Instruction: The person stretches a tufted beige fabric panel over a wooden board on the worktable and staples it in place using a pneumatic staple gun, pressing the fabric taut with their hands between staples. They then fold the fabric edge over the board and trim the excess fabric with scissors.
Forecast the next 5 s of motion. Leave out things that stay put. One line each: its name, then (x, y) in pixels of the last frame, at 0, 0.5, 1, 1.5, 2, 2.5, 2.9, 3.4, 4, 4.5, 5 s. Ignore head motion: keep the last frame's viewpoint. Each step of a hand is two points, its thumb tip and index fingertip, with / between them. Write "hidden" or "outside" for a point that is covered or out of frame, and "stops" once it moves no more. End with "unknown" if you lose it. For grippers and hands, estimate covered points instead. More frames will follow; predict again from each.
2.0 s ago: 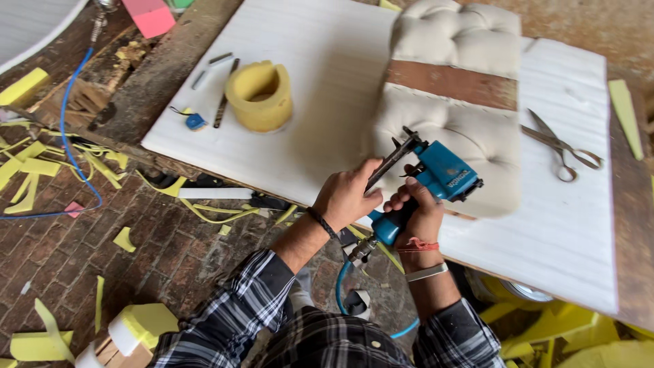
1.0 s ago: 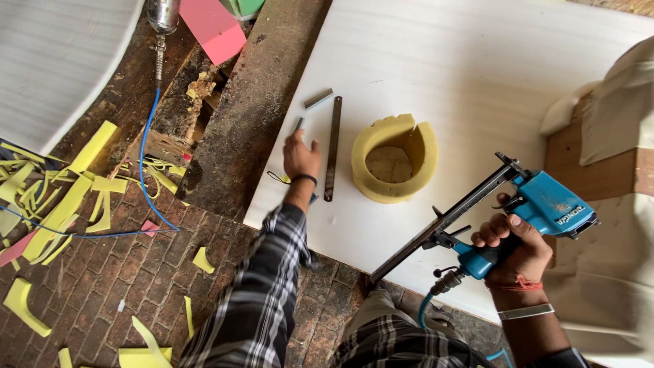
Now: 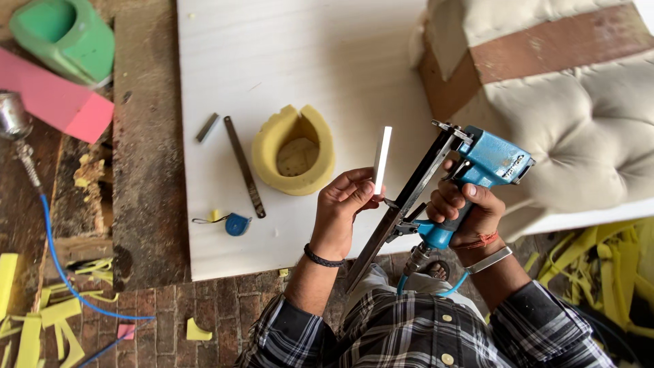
blue pneumatic staple gun: (465, 174) (589, 236) (624, 275) (568, 240) (543, 229) (546, 228) (554, 236) (583, 223) (600, 237) (643, 212) (648, 175)
left hand: (371, 187)/(376, 174) (515, 251)/(522, 237) (554, 243)/(549, 249) (547, 148)/(532, 127) (521, 150)/(526, 105) (518, 149)/(521, 106) (503, 184)/(550, 120) (502, 183)/(553, 119) (511, 182)/(560, 121) (553, 190)/(569, 141) (564, 192)/(569, 164)
right hand: (469, 188)/(448, 167) (584, 254)/(554, 220) (600, 277)/(579, 250) (536, 225)/(525, 213) (510, 216)/(500, 208) (518, 215)/(507, 207) (525, 229)/(513, 218) (547, 209)/(536, 199) (568, 229)/(557, 220) (620, 225)/(624, 208) (632, 201)/outside

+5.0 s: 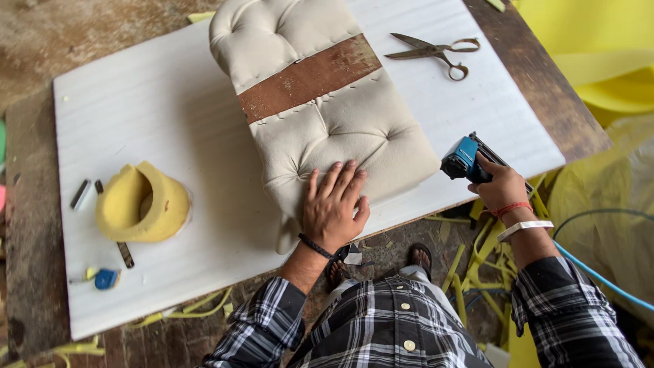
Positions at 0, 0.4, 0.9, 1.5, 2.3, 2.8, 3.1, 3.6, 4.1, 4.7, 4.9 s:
blue pneumatic staple gun: (472, 164) (446, 134) (466, 141) (466, 141) (466, 141) (466, 141) (466, 141) (466, 141) (466, 141) (466, 141) (456, 136)
wooden frame with tufted beige fabric: (317, 97) (317, 97) (292, 87) (297, 93) (273, 125) (303, 142) (307, 129) (308, 134) (307, 128) (296, 134) (286, 133)
left hand: (362, 197)/(361, 172) (332, 177)/(334, 171) (244, 192)/(234, 190) (227, 165)/(243, 156) (295, 210)/(286, 179) (320, 226)/(340, 210) (347, 207)/(358, 208) (337, 229)/(361, 225) (331, 237)/(335, 234) (305, 240)/(328, 234) (303, 244)/(321, 234)
right hand: (469, 188)/(476, 150) (443, 154)/(438, 129) (351, 154)/(370, 97) (371, 133)/(386, 123) (365, 178)/(358, 154) (331, 268)/(349, 218) (335, 227)/(365, 193) (396, 265)/(368, 245) (388, 279)/(358, 253) (438, 168)/(456, 138) (433, 160)/(461, 116)

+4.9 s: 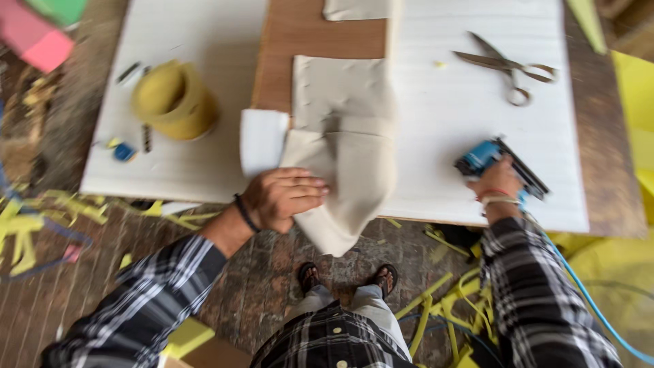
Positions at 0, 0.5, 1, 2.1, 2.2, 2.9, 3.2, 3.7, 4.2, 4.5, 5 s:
blue pneumatic staple gun: (493, 166) (440, 264) (368, 228) (402, 291) (389, 289) (365, 271) (461, 236) (420, 143) (397, 127) (385, 139) (394, 141)
wooden frame with tufted beige fabric: (325, 92) (339, 102) (354, 102) (358, 105) (362, 104) (352, 109) (342, 105) (327, 91) stops
left hand: (298, 201)/(318, 199) (316, 209)/(335, 205) (336, 228)/(345, 224) (375, 249)/(376, 252) (343, 236)/(348, 243) (325, 231)/(334, 241) (284, 205)/(297, 213) (336, 178)/(335, 174) (344, 185)/(339, 182) (353, 208)/(345, 182) (330, 165)/(334, 164)
right hand: (459, 182)/(509, 149) (422, 265)/(429, 257) (368, 233)/(381, 230) (397, 286)/(406, 270) (383, 282)/(395, 268) (362, 266)/(379, 254) (436, 237)/(448, 233) (399, 168)/(411, 161) (386, 151)/(401, 131) (386, 164)/(407, 116) (382, 172)/(410, 122)

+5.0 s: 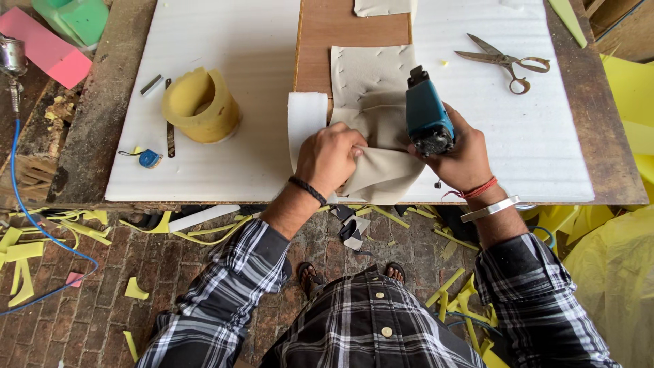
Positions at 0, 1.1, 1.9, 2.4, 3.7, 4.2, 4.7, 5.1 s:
blue pneumatic staple gun: (426, 112) (423, 146) (429, 135) (429, 134) (466, 153) (408, 219) (409, 216) (403, 214)
wooden frame with tufted beige fabric: (356, 80) (355, 81) (357, 84) (357, 83) (365, 82) (366, 94) stops
left hand: (358, 150)/(361, 149) (369, 190)/(357, 171) (339, 182)/(354, 176) (383, 169)/(372, 163) (375, 167)/(357, 163) (383, 169)/(372, 161) (387, 170)/(377, 163) (374, 172)/(368, 168)
right hand: (409, 151)/(431, 103) (412, 172)/(430, 132) (410, 166)/(435, 125) (410, 169)/(438, 126) (421, 163)/(453, 152) (383, 236)/(395, 224) (385, 231)/(397, 214) (380, 233)/(395, 212)

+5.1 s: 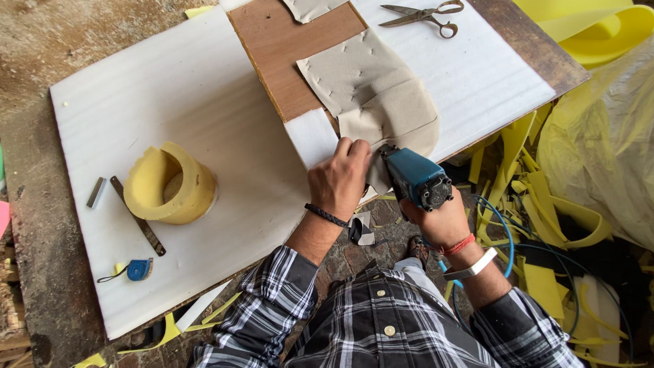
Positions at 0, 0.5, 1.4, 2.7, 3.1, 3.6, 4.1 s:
blue pneumatic staple gun: (413, 178) (418, 178) (419, 104) (454, 115) stops
wooden frame with tufted beige fabric: (339, 84) (339, 84) (315, 95) (334, 104) (337, 104) (342, 104) (345, 100)
left hand: (370, 153)/(362, 152) (366, 155)/(359, 155) (355, 201)/(338, 198) (337, 161)/(332, 158) (323, 156)/(326, 141) (374, 175)/(369, 150) (364, 162)/(352, 163)
right hand: (403, 205)/(405, 179) (410, 206)/(410, 182) (404, 118)/(402, 96) (365, 156)/(364, 152) (373, 154)/(365, 150) (375, 158)/(375, 149) (391, 157)/(403, 130)

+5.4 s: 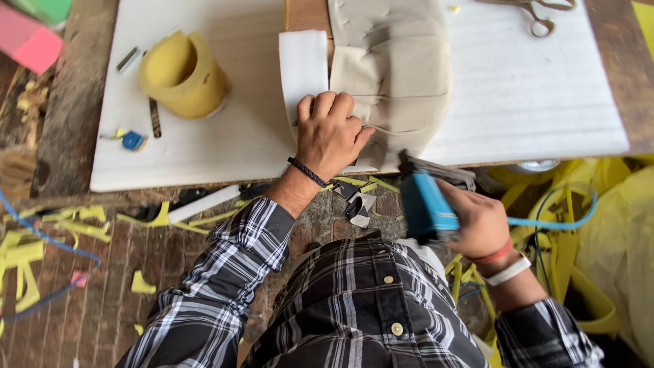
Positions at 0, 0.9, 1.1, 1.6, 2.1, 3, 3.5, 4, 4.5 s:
blue pneumatic staple gun: (429, 196) (412, 184) (408, 182) (412, 177) (410, 163) (424, 161) (419, 197) (403, 182) (406, 180)
left hand: (370, 134)/(352, 132) (381, 135)/(366, 131) (380, 132)/(367, 125) (367, 127)/(370, 122) (372, 126)/(370, 123) (371, 129)/(373, 124) (376, 137)/(374, 121) (365, 126)/(373, 119) (352, 120)/(363, 124)
right hand: (437, 218)/(438, 173) (417, 209)/(417, 165) (412, 205)/(413, 162) (415, 207)/(416, 158) (425, 198)/(422, 154) (432, 189)/(434, 146) (424, 225)/(424, 179) (409, 205)/(409, 160) (412, 202)/(409, 161)

